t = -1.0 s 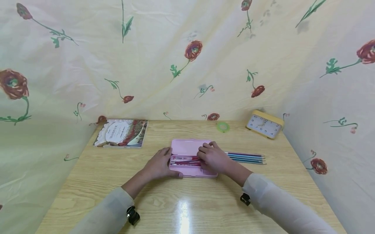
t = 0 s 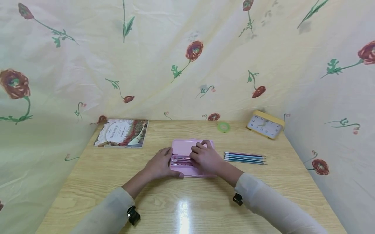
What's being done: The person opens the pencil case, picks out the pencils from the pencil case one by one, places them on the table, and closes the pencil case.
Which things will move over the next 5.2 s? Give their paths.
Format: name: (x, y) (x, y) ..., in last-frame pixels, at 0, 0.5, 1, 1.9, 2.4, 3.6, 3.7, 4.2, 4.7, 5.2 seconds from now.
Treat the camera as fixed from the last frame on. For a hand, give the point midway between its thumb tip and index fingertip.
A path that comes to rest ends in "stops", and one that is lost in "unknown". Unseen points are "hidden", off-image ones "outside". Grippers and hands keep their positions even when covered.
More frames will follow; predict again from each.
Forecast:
red striped pencil: (194, 160) (199, 155) (213, 154) (241, 160) (245, 163) stops
right hand: (197, 160) (206, 156) (219, 155) (245, 160) (248, 164) (230, 161) (225, 161) (211, 169) (211, 168) (208, 166)

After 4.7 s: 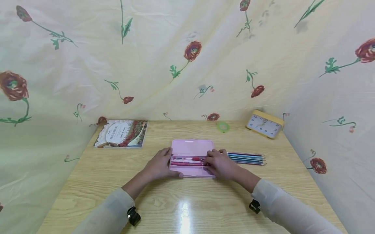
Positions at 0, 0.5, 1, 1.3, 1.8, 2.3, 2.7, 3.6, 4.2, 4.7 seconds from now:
red striped pencil: (192, 164) (192, 163) (192, 162) (192, 162) (192, 161) (195, 156) (203, 153) (236, 161) (242, 164) (242, 164)
right hand: (211, 168) (207, 166) (198, 163) (195, 164) (197, 162) (200, 158) (209, 155) (241, 162) (247, 165) (243, 162)

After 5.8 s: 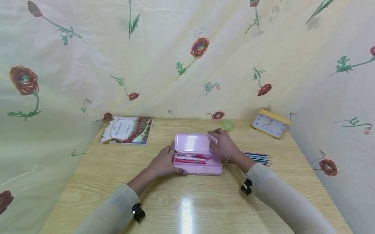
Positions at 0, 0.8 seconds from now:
left hand: (187, 156) (192, 149)
right hand: (215, 138) (202, 160)

